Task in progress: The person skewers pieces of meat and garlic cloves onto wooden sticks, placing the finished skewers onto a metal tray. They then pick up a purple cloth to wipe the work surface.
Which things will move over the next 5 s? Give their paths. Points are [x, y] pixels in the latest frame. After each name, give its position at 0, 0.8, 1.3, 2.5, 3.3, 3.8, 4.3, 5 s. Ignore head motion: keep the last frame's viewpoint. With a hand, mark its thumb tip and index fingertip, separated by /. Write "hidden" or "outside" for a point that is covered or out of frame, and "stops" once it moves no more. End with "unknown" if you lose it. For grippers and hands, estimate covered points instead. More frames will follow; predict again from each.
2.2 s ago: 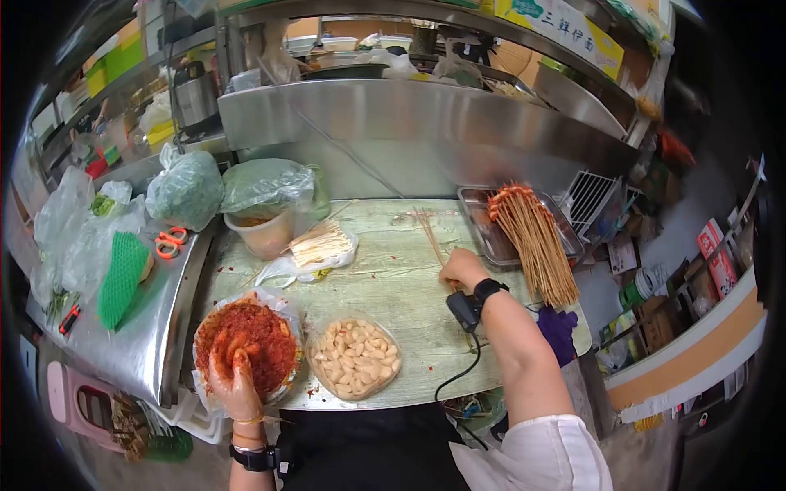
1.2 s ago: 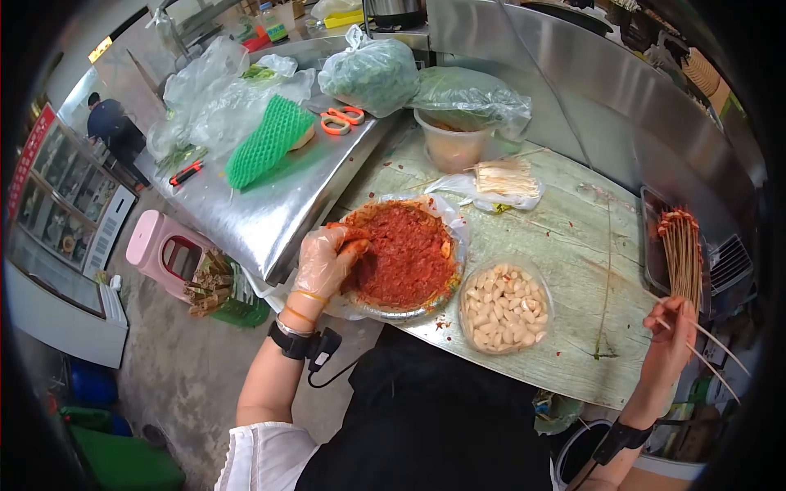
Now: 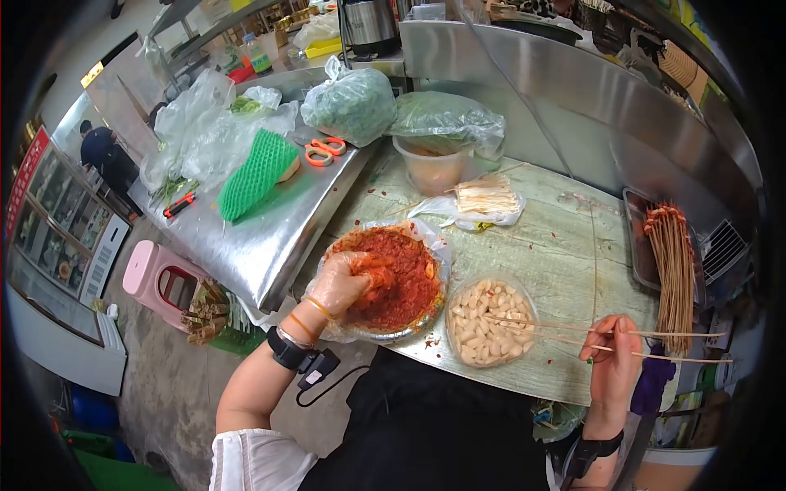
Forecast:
pair of wooden skewers: [614, 341] [620, 334] [591, 328] [586, 353] [572, 407] [564, 360] [548, 385] [547, 379]
piece of red marinated meat: [375, 270] [380, 265] [394, 276] [417, 286] [420, 287] [417, 287] [423, 290] [427, 292]
left hand: [377, 279]/[389, 271] [389, 265]/[393, 254] [405, 270]/[411, 275] [407, 273]/[425, 271] [409, 281]/[418, 268] [408, 284]/[418, 270] [408, 285]/[415, 271] [413, 292]/[420, 272]
right hand: [627, 319]/[605, 331] [606, 306]/[584, 316] [524, 305]/[512, 317] [559, 327]/[539, 333] [525, 371]/[514, 359] [576, 340]/[538, 334] [525, 357]/[512, 354] [529, 352]/[513, 351]

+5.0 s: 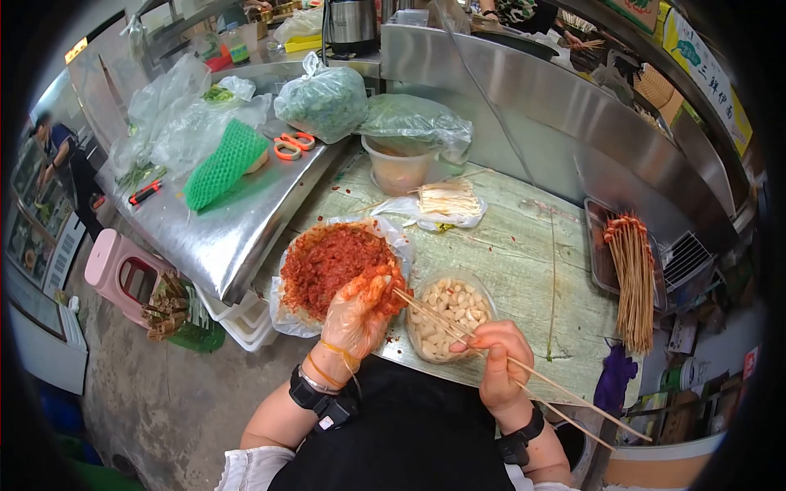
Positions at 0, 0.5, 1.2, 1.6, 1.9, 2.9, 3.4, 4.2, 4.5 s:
pair of wooden skewers: [511, 369] [500, 374] [507, 364] [500, 351] [493, 353] [489, 375] [447, 378] [429, 393] [455, 401]
piece of red marinated meat: [391, 286] [388, 287] [393, 291] [386, 290] [388, 291] [382, 283] [365, 276] stops
left hand: [377, 285]/[384, 267] [374, 286]/[382, 271] [375, 288]/[383, 271] [371, 285]/[384, 270] [374, 280]/[389, 270] [371, 282]/[385, 269] [354, 275]/[363, 263] [354, 274]/[357, 265] [354, 275]/[353, 265]
right hand: [492, 343]/[477, 343] [485, 353]/[469, 348] [492, 339]/[475, 339] [484, 333]/[469, 338] [486, 338]/[468, 345] [446, 345]/[448, 334] [408, 344]/[417, 325] [408, 349]/[394, 338] [413, 348]/[409, 332]

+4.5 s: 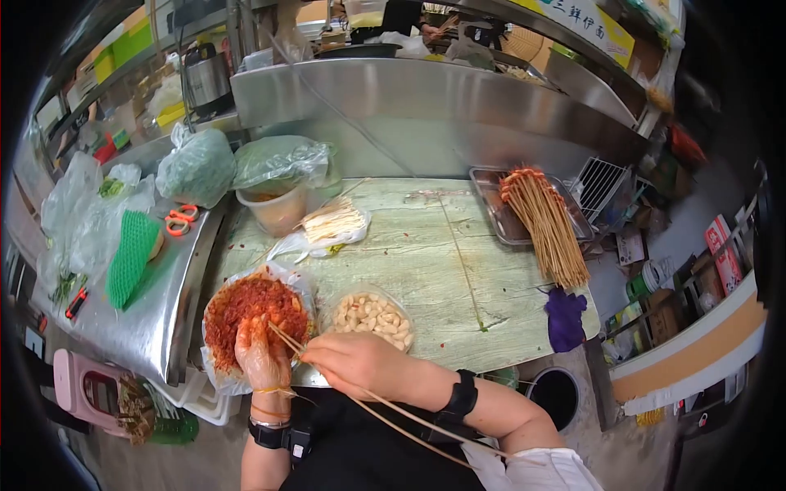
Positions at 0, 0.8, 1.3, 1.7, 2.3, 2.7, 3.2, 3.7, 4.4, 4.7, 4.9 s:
pair of wooden skewers: [383, 405] [355, 387] [370, 342] [372, 337] [472, 255] [546, 215] hidden hidden hidden hidden hidden
piece of red marinated meat: [265, 323] [249, 320] [244, 318] [239, 318] [390, 177] hidden hidden hidden hidden hidden hidden
left hand: [260, 323]/[256, 314] [244, 321]/[238, 310] [237, 320]/[228, 304] [235, 318]/[231, 302] [239, 322]/[228, 305] [243, 318]/[235, 303] [246, 317]/[232, 300] [249, 317]/[234, 299] [258, 318]/[245, 300] [261, 315]/[252, 301] [263, 320]/[251, 307]
right hand: [324, 371]/[312, 358] [338, 390]/[325, 375] [377, 335]/[362, 331] [377, 332]/[366, 337] [538, 287]/[523, 277] [562, 240]/[554, 233] [532, 248]/[521, 246] [537, 252]/[549, 220] [545, 264]/[562, 226] [469, 276]/[477, 272] [474, 270]/[478, 266]

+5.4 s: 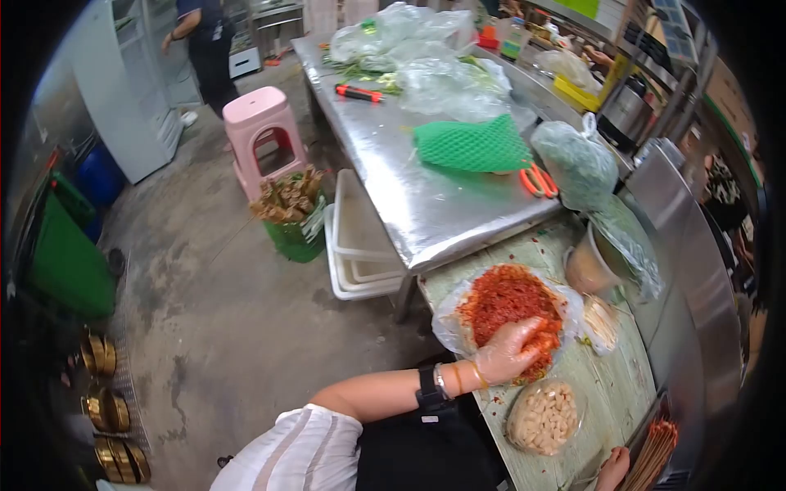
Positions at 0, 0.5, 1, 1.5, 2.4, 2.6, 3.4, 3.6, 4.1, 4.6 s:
clear container of garlic cloves: [544, 416] [544, 416] [544, 416] [544, 416] [599, 412] [626, 398] [644, 374] stops
purple cloth: outside outside outside outside outside outside outside outside [603, 372] [588, 357]
left hand: [543, 344]/[547, 326] [547, 346]/[548, 333] [527, 276]/[563, 285] [537, 333]/[552, 309] [522, 322]/[527, 303] [522, 318]/[525, 299] [516, 317]/[519, 300] [518, 325]/[521, 305] [526, 332]/[526, 314] [535, 333]/[534, 320]
right hand: [616, 449]/[619, 449] [601, 459]/[607, 454] [550, 474]/[552, 472] [549, 474]/[554, 471] [614, 439]/[609, 432] [631, 426]/[626, 422] outside outside/[634, 489] [598, 382]/[603, 371] [590, 365]/[594, 351]

